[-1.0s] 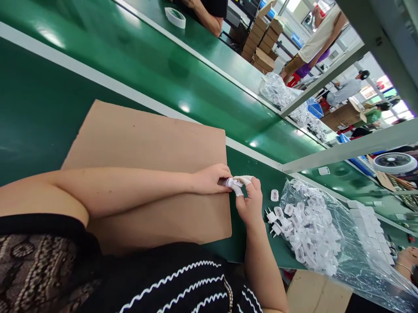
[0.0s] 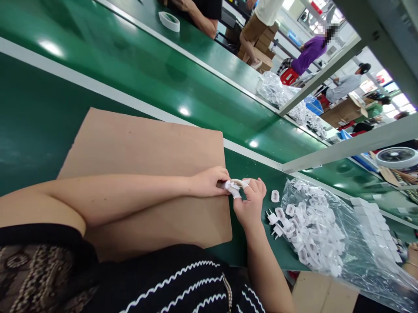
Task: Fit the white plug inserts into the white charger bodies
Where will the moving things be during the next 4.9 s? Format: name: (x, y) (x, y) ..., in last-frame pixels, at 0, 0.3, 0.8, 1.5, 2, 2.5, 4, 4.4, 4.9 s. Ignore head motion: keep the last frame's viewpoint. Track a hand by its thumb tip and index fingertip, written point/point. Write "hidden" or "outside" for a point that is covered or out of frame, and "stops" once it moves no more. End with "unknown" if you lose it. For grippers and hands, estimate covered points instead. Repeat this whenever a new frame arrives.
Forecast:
white charger body: (225, 184) (228, 185) (226, 187) (233, 123) (224, 118) (179, 94) stops
white plug insert: (230, 185) (231, 186) (228, 184) (234, 119) (224, 114) (177, 87) stops
white charger body: hidden hidden (351, 182) (351, 182) (351, 182) (351, 182) (289, 154) (255, 197) (236, 188)
white plug insert: hidden hidden hidden hidden (257, 184) (257, 183) (267, 179) (256, 183) (239, 185)
left hand: (231, 193)/(229, 191) (231, 193)/(229, 191) (231, 195)/(230, 186) (238, 130)/(232, 124) (237, 125)/(228, 104) (238, 130)/(241, 116) (267, 154)/(270, 145) (233, 192)/(245, 180) (236, 194)/(237, 191)
right hand: (239, 190)/(234, 184) (238, 191)/(233, 186) (243, 185)/(259, 172) (251, 189)/(257, 179) (252, 183)/(259, 175) (251, 184)/(256, 177) (269, 183)/(268, 178) (255, 184)/(255, 177) (248, 193)/(242, 180)

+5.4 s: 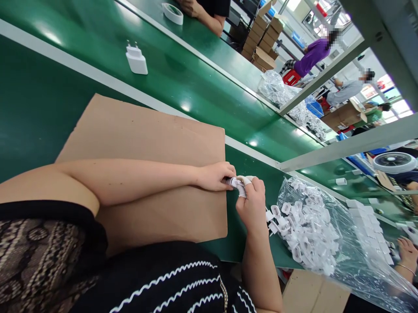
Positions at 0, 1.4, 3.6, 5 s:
white charger body: (231, 182) (257, 197) (251, 122) (310, 116)
white plug insert: (235, 182) (268, 202) (253, 117) hidden
white plug insert: hidden hidden (261, 178) (245, 184)
left hand: (233, 189)/(234, 187) (237, 192)/(232, 191) (218, 118)/(213, 111) (227, 133)/(225, 133)
right hand: (246, 192)/(237, 179) (238, 192)/(235, 186) (257, 188)/(263, 174) (249, 184)/(247, 176)

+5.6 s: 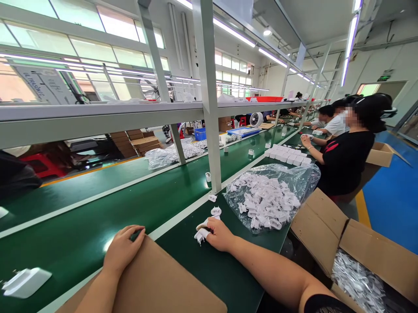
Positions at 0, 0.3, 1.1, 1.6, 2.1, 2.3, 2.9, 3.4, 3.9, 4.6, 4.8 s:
white charger body: (208, 177) (208, 177) (208, 177) (208, 177) (175, 198) (168, 228) (172, 259) (167, 264) (165, 266) (164, 266) (167, 264)
white plug insert: (200, 236) (202, 235) (201, 246) (202, 231) (203, 215) (201, 218) (182, 243) (171, 258) (177, 254) (178, 253) (183, 251)
left hand: (144, 229)/(145, 230) (144, 229)/(145, 229) (147, 232)/(146, 227) (176, 204)/(170, 198) (185, 193)/(181, 193) (186, 218)/(184, 213) (198, 252)/(196, 242) (198, 250)/(196, 247) (198, 250)/(195, 249) (198, 249)/(195, 251) (197, 250)/(195, 243)
right hand: (202, 232)/(195, 231) (203, 229)/(196, 224) (199, 250)/(200, 241) (201, 232)/(195, 230) (207, 211)/(205, 211) (206, 213)/(205, 213) (198, 238)/(195, 227) (193, 241)/(186, 240) (203, 237)/(196, 240) (204, 236)/(199, 240) (198, 239)/(191, 238)

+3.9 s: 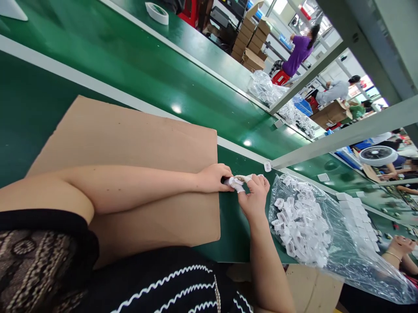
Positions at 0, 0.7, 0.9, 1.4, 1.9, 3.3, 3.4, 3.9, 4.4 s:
white charger body: (229, 182) (230, 181) (236, 186) (242, 136) (221, 116) (187, 94) stops
white plug insert: (234, 182) (234, 182) (236, 183) (231, 128) (215, 109) (175, 86) stops
white charger body: (278, 123) (278, 123) (278, 123) (278, 123) (278, 123) (239, 99) (237, 99) (276, 110) (293, 131)
left hand: (233, 191)/(231, 186) (235, 190)/(231, 188) (234, 189)/(234, 183) (230, 137)/(227, 132) (220, 117)/(208, 97) (244, 111)/(242, 107) (243, 111)/(240, 106) (281, 138)/(293, 119) (299, 164)/(331, 150)
right hand: (244, 188)/(238, 183) (244, 188)/(240, 186) (239, 184)/(236, 178) (251, 186)/(253, 174) (249, 184)/(250, 177) (249, 178)/(248, 173) stops

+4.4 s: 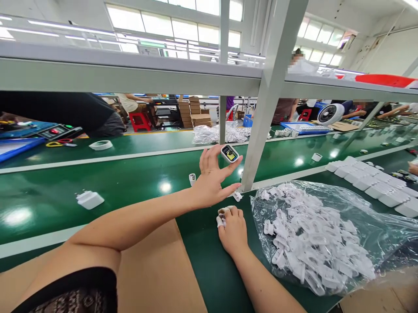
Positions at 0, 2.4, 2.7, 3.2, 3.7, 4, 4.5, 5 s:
white charger body: (280, 169) (280, 169) (280, 169) (181, 199) (175, 235) (184, 233) (186, 237) (184, 238)
white plug insert: (221, 218) (213, 219) (218, 215) (222, 211) (209, 220) (190, 222) (182, 236) (183, 237)
left hand: (237, 182)/(243, 158) (232, 163)/(231, 160) (202, 172)/(196, 166) (192, 199)/(187, 195) (181, 244)/(177, 238) (180, 249)/(178, 239) (180, 251)/(178, 246) (179, 251)/(179, 246)
right hand: (223, 221)/(220, 213) (217, 224)/(218, 215) (222, 218)/(220, 213) (222, 217)/(218, 204) (197, 229)/(205, 217) (177, 228)/(187, 216) (175, 240)/(172, 231) (178, 244)/(169, 238)

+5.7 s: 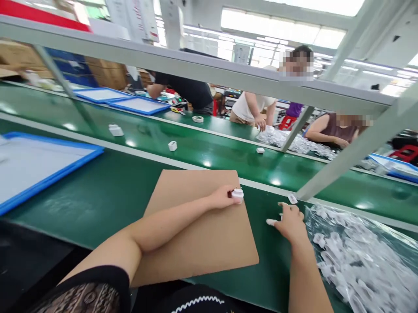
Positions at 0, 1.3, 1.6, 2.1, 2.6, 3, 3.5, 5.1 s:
white charger body: (237, 196) (192, 146) (220, 207) (217, 207) (215, 206) (215, 206) (215, 206) hidden
white plug insert: (238, 191) (191, 143) (220, 205) (217, 204) (215, 203) (215, 203) (215, 203) hidden
white charger body: (172, 146) (187, 138) (223, 184) (245, 193) (235, 197) (221, 194) (215, 195) hidden
white plug insert: hidden (266, 200) (265, 200) (262, 195) (254, 207) (240, 210) (237, 212) hidden
left hand: (240, 200)/(237, 195) (195, 146)/(192, 146) (222, 209)/(226, 204) (232, 213)/(245, 212) (236, 216)/(247, 204) (240, 216)/(241, 210) (240, 217)/(241, 214) unknown
right hand: (269, 213)/(276, 203) (264, 199)/(266, 193) (263, 198)/(265, 192) (262, 198)/(262, 192) (253, 203)/(254, 195) (245, 210)/(243, 205) (243, 212)/(234, 209) (277, 199)/(279, 192)

